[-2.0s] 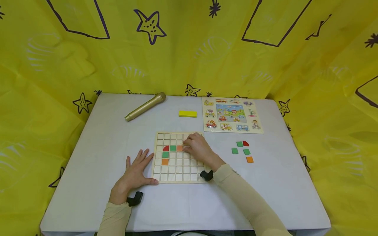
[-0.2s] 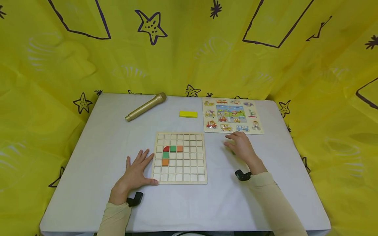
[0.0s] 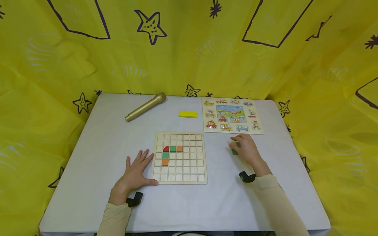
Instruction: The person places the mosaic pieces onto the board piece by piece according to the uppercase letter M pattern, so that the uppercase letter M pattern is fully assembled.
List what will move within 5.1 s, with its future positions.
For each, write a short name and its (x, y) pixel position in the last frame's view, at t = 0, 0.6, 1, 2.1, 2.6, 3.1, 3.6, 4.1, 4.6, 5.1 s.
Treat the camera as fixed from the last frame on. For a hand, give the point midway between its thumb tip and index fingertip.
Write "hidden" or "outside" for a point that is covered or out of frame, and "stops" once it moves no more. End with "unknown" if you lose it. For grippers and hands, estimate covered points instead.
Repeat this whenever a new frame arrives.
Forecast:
green square mosaic tile: (234, 152) (234, 151) (235, 151) (233, 150) (231, 149) (225, 148) (217, 145) (207, 144) (199, 144) (192, 147)
right hand: (233, 142) (238, 150) (238, 151) (236, 152) (234, 149) (227, 148) (219, 146) (210, 145) (202, 146) (194, 149)

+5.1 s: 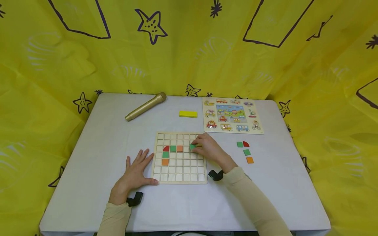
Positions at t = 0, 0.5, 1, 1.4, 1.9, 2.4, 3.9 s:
green square mosaic tile: (193, 147) (186, 152) (181, 156) stops
right hand: (194, 148) (187, 153) (183, 157) stops

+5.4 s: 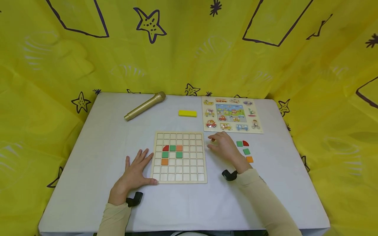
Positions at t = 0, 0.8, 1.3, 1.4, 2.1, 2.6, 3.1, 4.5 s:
green square mosaic tile: (239, 144) (239, 144) (239, 144) (239, 144) (240, 143) (240, 143) (240, 143) (217, 139)
right hand: (211, 142) (233, 141) (242, 143) (242, 143) (241, 145) (241, 145) (241, 144) (218, 140)

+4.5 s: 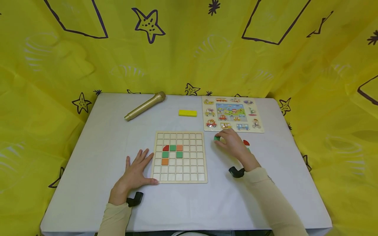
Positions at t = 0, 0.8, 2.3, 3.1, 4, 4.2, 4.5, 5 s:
green square mosaic tile: (217, 138) (194, 143) (187, 148) stops
right hand: (218, 140) (195, 145) (187, 149) (189, 148) (211, 139) (222, 137) (236, 136) (250, 139)

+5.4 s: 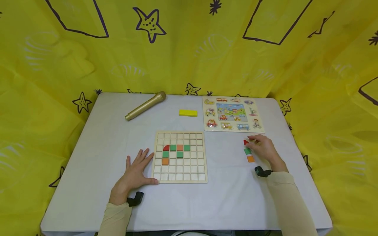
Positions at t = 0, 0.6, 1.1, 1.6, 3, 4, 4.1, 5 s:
red quarter-circle mosaic tile: (246, 142) (246, 142) (247, 141) (245, 139) (210, 138) (195, 145) stops
right hand: (250, 142) (248, 143) (248, 143) (246, 141) (210, 140) (193, 147) stops

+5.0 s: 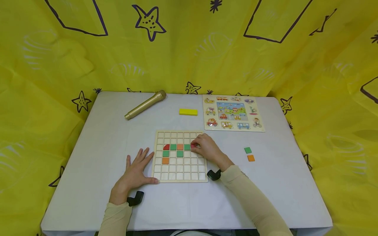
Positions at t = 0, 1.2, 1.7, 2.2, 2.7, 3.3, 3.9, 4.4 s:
right hand: (193, 148) (193, 147) (199, 143) (213, 138) (229, 137) (248, 140) (253, 146) (252, 149)

